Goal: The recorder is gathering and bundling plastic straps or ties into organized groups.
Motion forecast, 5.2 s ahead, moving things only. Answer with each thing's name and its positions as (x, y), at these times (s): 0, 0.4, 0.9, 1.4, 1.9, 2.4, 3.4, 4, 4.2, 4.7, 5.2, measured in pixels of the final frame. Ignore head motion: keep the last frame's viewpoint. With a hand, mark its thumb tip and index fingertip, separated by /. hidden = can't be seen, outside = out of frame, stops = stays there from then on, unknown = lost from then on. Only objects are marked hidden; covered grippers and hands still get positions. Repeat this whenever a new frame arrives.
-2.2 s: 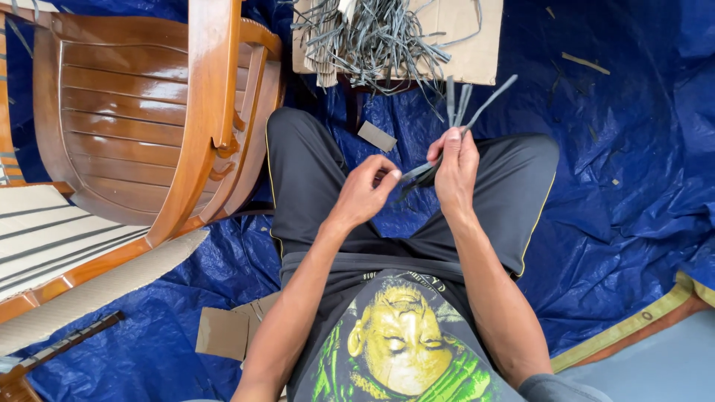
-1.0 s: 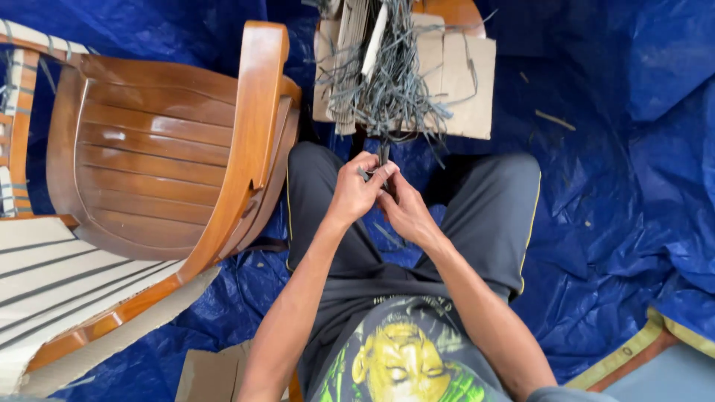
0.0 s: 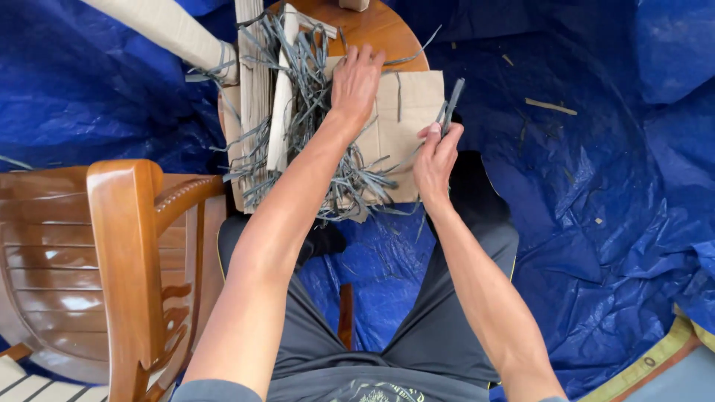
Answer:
bundle of grey plastic straps: (442, 125) (462, 121) (475, 189) (397, 290) (363, 301) (418, 323) (341, 319) (334, 320) (348, 313) (350, 306) (375, 243)
single grey plastic strap: (404, 58) (380, 16) (355, 151) (328, 296) (329, 308) (289, 308) (299, 315) (305, 301) (315, 310) hidden hidden
left hand: (370, 72)/(377, 59) (367, 26)/(367, 17) (187, 75)/(162, 57) (311, 313)/(314, 298) (320, 338)/(327, 325) (267, 309)/(280, 298) (280, 315)/(297, 302) (302, 312)/(315, 298) (297, 312)/(313, 299) (325, 311)/(322, 303) (283, 245)/(282, 224)
right hand: (434, 123)/(436, 127) (455, 110)/(447, 112) (467, 180)/(449, 172) (390, 289)/(374, 278) (354, 287)/(340, 292) (410, 313)/(387, 302) (319, 320)/(320, 310) (307, 326)/(320, 321) (320, 316)/(329, 313) (331, 296)/(331, 289) (366, 237)/(362, 233)

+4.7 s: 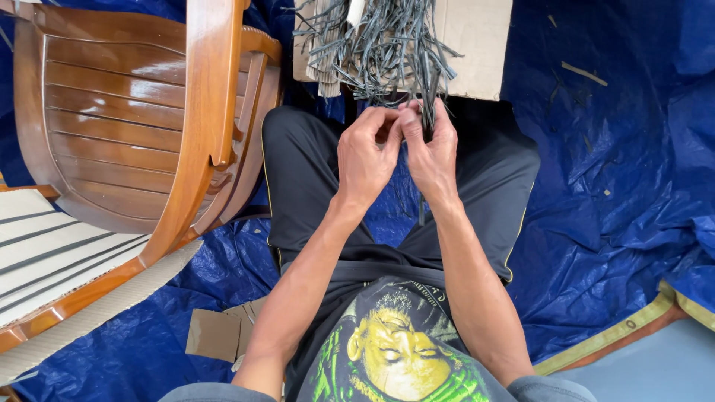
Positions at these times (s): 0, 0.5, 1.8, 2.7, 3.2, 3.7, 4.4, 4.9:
bundle of grey plastic straps: (427, 121) (454, 74) (447, 66) (450, 113) (420, 135) (409, 133) (418, 140) (463, 136)
left hand: (404, 120)/(400, 116) (358, 78)/(361, 55) (401, 48)/(414, 32) (384, 175)/(391, 166) (408, 122)/(418, 115) (420, 125)/(431, 114) (398, 79)/(421, 81) outside
right hand: (411, 108)/(408, 108) (449, 63)/(442, 67) (448, 50)/(430, 68) (451, 93)/(434, 119) (414, 134)/(407, 158) (394, 143)/(387, 139) (414, 140)/(401, 157) (467, 122)/(446, 134)

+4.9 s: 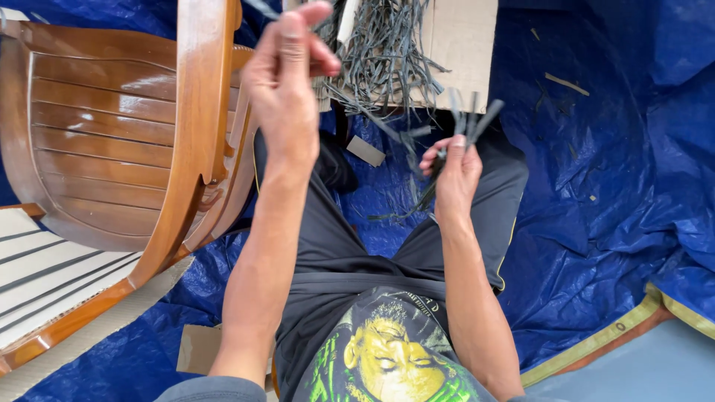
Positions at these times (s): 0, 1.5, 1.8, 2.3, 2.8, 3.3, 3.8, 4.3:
bundle of grey plastic straps: (452, 151) (440, 143) (434, 144) (440, 140) (423, 143) (416, 155) (397, 167) (396, 162)
left hand: (301, 28)/(332, 20) (418, 169)/(421, 139) (418, 159)/(419, 143) (411, 143)/(411, 137) (405, 131)/(415, 123) (399, 136)/(382, 96) (400, 146)/(392, 155) (395, 121)/(388, 115)
right hand: (456, 137)/(437, 149) (444, 123)/(423, 128) (437, 126)/(414, 132) (438, 127)/(420, 134) (413, 137)/(406, 127) (416, 146)/(406, 165) (394, 164)/(388, 180) (394, 159)/(387, 181)

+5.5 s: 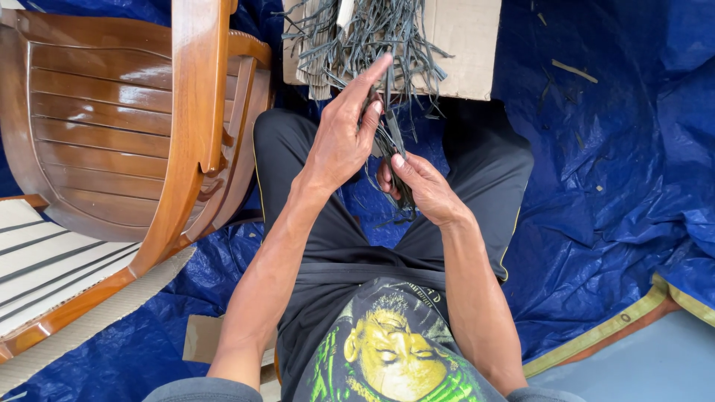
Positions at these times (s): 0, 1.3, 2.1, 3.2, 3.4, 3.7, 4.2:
bundle of grey plastic straps: (393, 151) (421, 144) (413, 149) (446, 139) (448, 138) (450, 139) (438, 144)
left hand: (378, 102)/(384, 56) (410, 148)/(392, 141) (395, 107)/(385, 104) (400, 176)/(386, 188) (400, 170)/(390, 180) (357, 90)/(354, 85) (367, 78)/(374, 68)
right hand: (395, 155)/(388, 179) (421, 128)/(410, 151) (411, 144)/(398, 164) (452, 114)/(435, 123) (461, 111)/(442, 122) (461, 116)/(441, 129) (443, 118)/(426, 124)

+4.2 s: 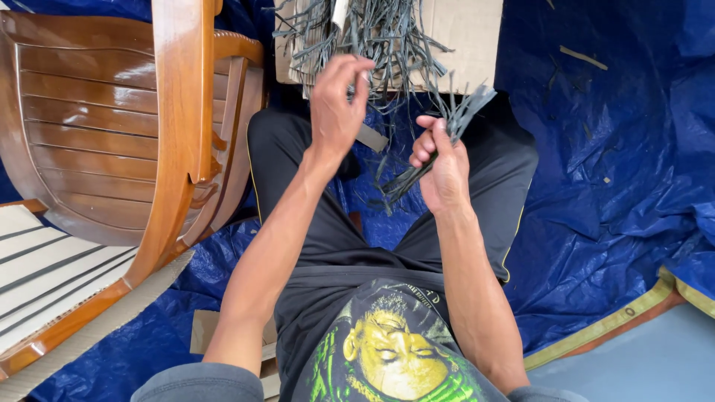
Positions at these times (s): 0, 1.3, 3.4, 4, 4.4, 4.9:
bundle of grey plastic straps: (438, 145) (550, 163) (656, 261) (629, 234) (535, 164) (440, 149)
left hand: (364, 78)/(370, 67) (374, 176)/(377, 167) (353, 201)/(354, 201) (413, 138)/(411, 136) (411, 132)/(416, 127) (408, 146)/(414, 129)
right hand: (443, 119)/(426, 125) (568, 140)/(538, 155) outside/(711, 313) outside/(656, 221) (520, 147)/(503, 154) (414, 142)/(422, 132)

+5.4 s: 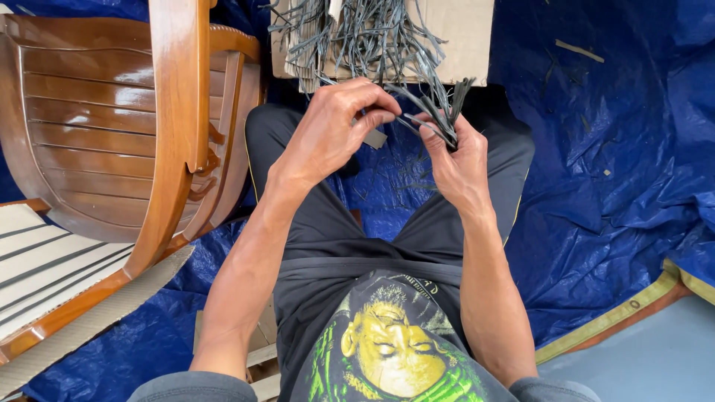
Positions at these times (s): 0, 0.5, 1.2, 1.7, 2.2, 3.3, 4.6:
bundle of grey plastic straps: (445, 132) (486, 125) (475, 134) (425, 142) (444, 134) (431, 147) (472, 108)
left hand: (389, 116)/(394, 106) (400, 105)/(400, 82) (396, 112)/(397, 96) (403, 163)/(405, 155) (393, 155)/(391, 129) (405, 161)/(410, 153) (426, 46)/(433, 42)
right hand: (421, 124)/(420, 121) (476, 113)/(460, 126) (469, 115)/(450, 128) (429, 110)/(404, 116) (448, 109)/(435, 133) (419, 126)/(410, 136) (468, 91)/(452, 107)

